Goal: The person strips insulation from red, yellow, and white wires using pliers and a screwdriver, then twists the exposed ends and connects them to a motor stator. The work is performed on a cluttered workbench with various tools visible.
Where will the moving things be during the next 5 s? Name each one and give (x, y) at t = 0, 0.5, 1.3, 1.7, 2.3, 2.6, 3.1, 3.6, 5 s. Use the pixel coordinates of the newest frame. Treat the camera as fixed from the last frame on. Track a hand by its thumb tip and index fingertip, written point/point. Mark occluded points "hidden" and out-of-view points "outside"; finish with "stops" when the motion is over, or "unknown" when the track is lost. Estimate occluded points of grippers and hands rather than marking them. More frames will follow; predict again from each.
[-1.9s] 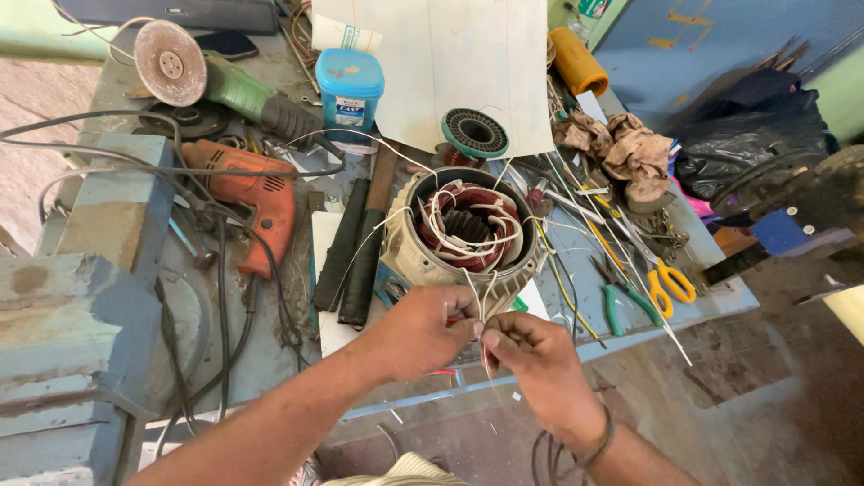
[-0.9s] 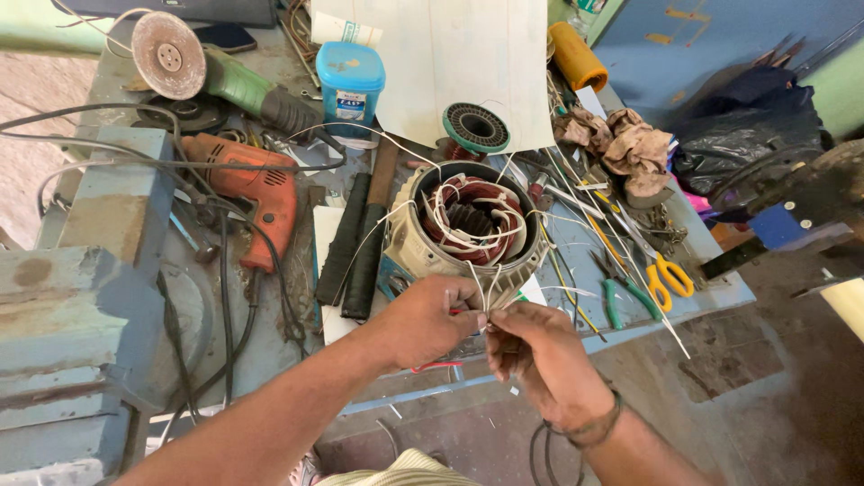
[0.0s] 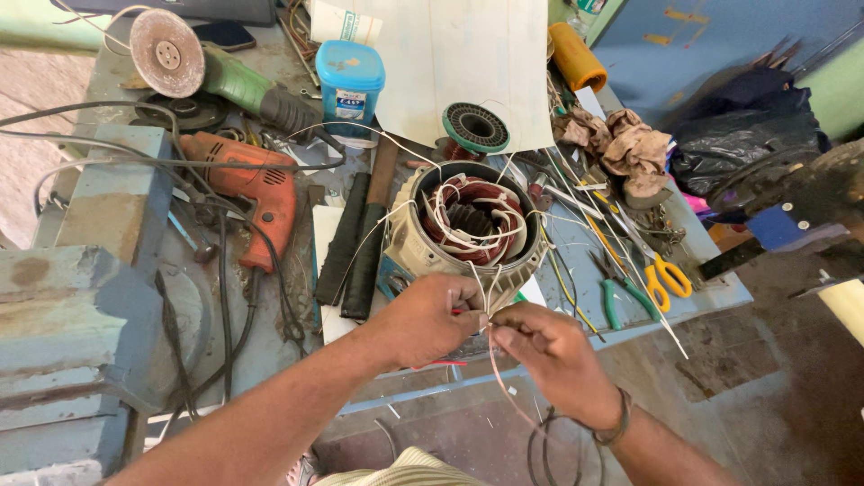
red wire: (443, 362) (437, 363) (434, 362) (445, 362) (447, 360) (440, 361) (436, 362) (441, 361) (464, 360)
right hand: (500, 338)/(498, 323) (496, 322)/(499, 317) (497, 331)/(497, 323) (504, 341)/(505, 315) (498, 317)/(501, 326) (519, 321)/(518, 320) (506, 325)/(519, 322) (511, 309)/(517, 299) (510, 358)/(526, 341)

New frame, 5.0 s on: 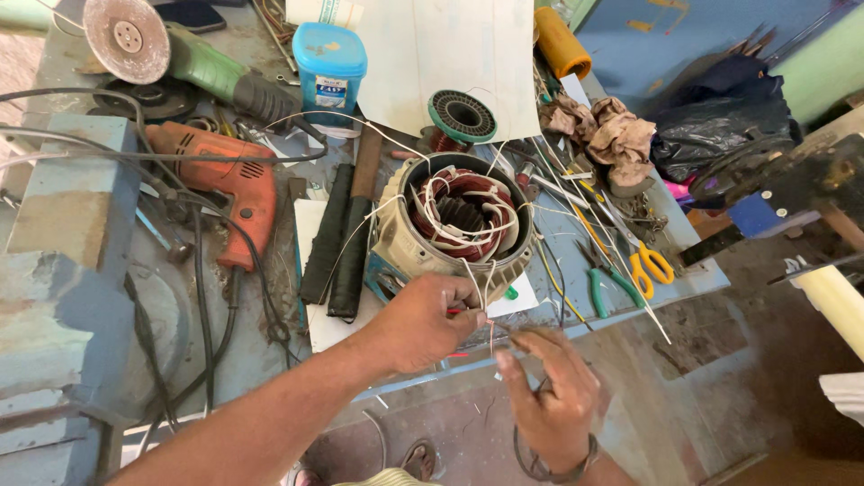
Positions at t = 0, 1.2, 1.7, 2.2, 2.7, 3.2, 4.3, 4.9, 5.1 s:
red wire: (455, 355) (456, 354) (438, 356) (432, 364) (448, 354) (447, 354) (434, 356) stops
right hand: (501, 351)/(518, 334) (488, 333)/(494, 312) (502, 304)/(493, 324) (495, 328)/(496, 311) (505, 335)/(498, 312) (493, 325)/(496, 316) (521, 303)/(512, 307) (529, 289)/(519, 289) (520, 286)/(511, 290)

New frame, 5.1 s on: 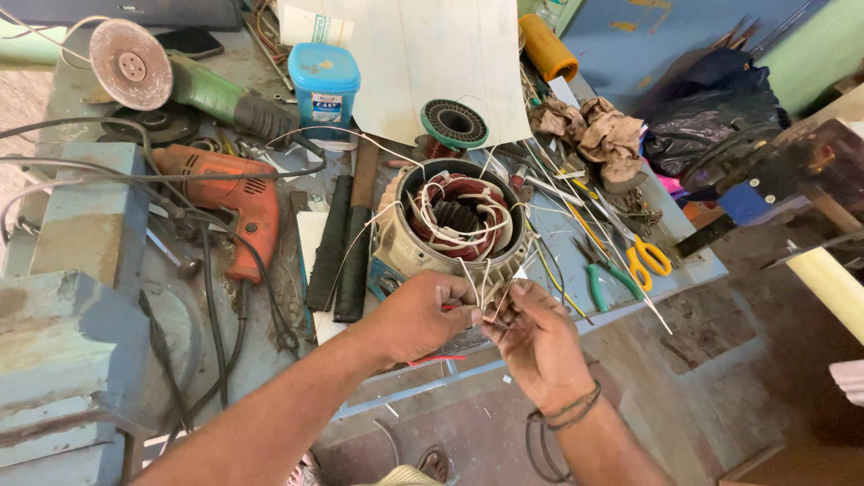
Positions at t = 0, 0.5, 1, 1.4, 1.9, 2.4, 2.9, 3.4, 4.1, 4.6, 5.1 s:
right hand: (520, 285)/(512, 289) (515, 295)/(522, 286) (493, 323)/(494, 306) (494, 341)/(489, 325) (490, 333)/(493, 312) (509, 320)/(516, 310) (498, 324)/(497, 328) (493, 334)/(498, 315) (502, 336)/(518, 313) (498, 321)/(497, 326) (495, 336)/(499, 317)

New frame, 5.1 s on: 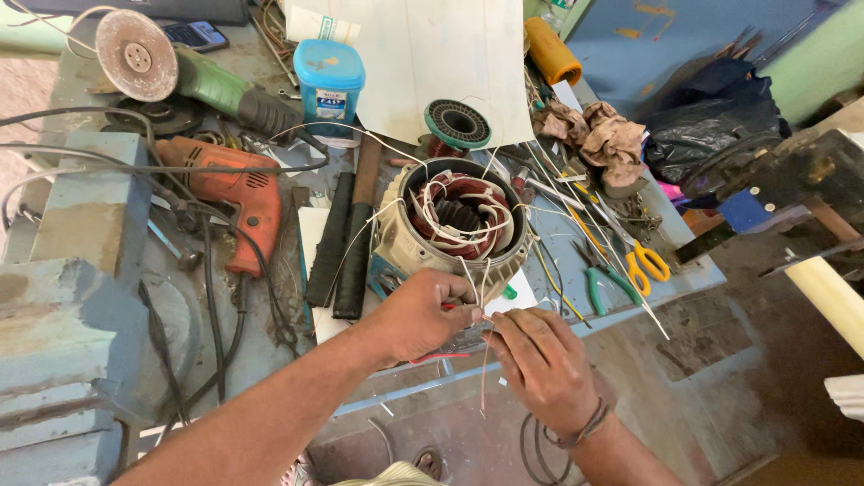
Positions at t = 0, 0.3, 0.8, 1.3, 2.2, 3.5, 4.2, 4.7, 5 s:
left hand: (483, 316)/(482, 319) (481, 316)/(477, 316) (483, 317)/(477, 322) (477, 318)/(473, 322) (476, 317)/(477, 321) (478, 318)/(474, 324) (476, 320)/(477, 325) (473, 319)/(471, 327) (467, 317)/(462, 325)

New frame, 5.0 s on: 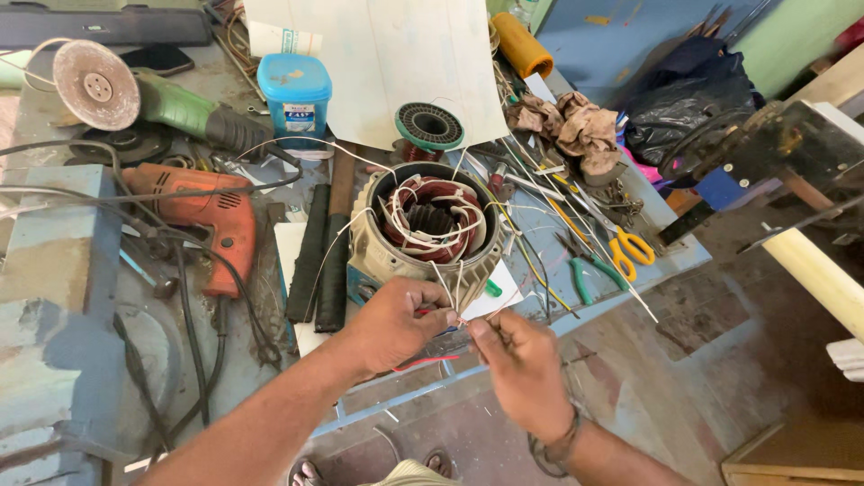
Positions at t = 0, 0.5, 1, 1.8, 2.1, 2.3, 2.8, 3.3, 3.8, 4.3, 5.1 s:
red wire: (425, 360) (414, 363) (400, 360) (398, 361) (403, 363) (402, 364) (404, 361) (411, 360) stops
pair of white-sleeved copper lead wires: (456, 311) (447, 307) (430, 304) (425, 305) (430, 305) stops
left hand: (456, 320)/(452, 328) (447, 317)/(444, 326) (428, 312)/(427, 323) (424, 311)/(428, 319) (427, 311)/(430, 320) (428, 311)/(436, 317) (432, 314)/(434, 321) (437, 313)/(440, 322) (439, 314)/(440, 323) (442, 313)/(442, 324) (438, 316)/(434, 319)
right hand: (479, 321)/(477, 325) (466, 330)/(476, 313) (445, 324)/(445, 332) (447, 312)/(440, 328) (461, 335)/(472, 317) (458, 327)/(459, 311) (447, 337)/(447, 329) (456, 337)/(462, 314) (453, 327)/(455, 326) (469, 330)/(469, 314) (456, 317)/(459, 334)

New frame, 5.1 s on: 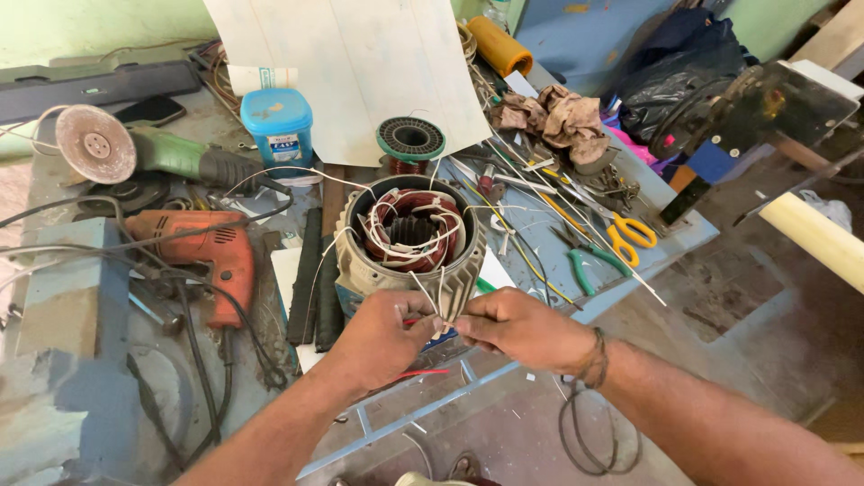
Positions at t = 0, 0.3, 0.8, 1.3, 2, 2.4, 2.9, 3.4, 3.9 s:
green-handled pliers: (585, 255) (585, 255) (559, 260) (538, 373) (467, 346) (495, 337) (535, 344) (526, 311) (525, 312)
red wire: (419, 373) (396, 388) (395, 396) (421, 393) (435, 379) (442, 371) (405, 390) (383, 413) (353, 418)
pair of white-sleeved copper lead wires: (439, 315) (417, 317) (400, 296) (407, 294) (427, 297) (431, 294) (425, 294) (421, 285) (423, 293)
left hand: (440, 324)/(438, 328) (412, 328)/(397, 311) (418, 325)/(412, 313) (437, 317)/(432, 318) (449, 327)/(442, 329) (454, 322)/(446, 329) (437, 330)/(444, 322) (446, 315)/(442, 324) (427, 332)/(440, 327)
right hand: (459, 323)/(465, 339) (478, 306)/(473, 320) (552, 271)/(572, 268) (529, 387)/(519, 371) (451, 362)/(454, 369) (489, 336)/(486, 359) (517, 358)/(540, 356) (541, 325)/(544, 318) (551, 321)/(555, 321)

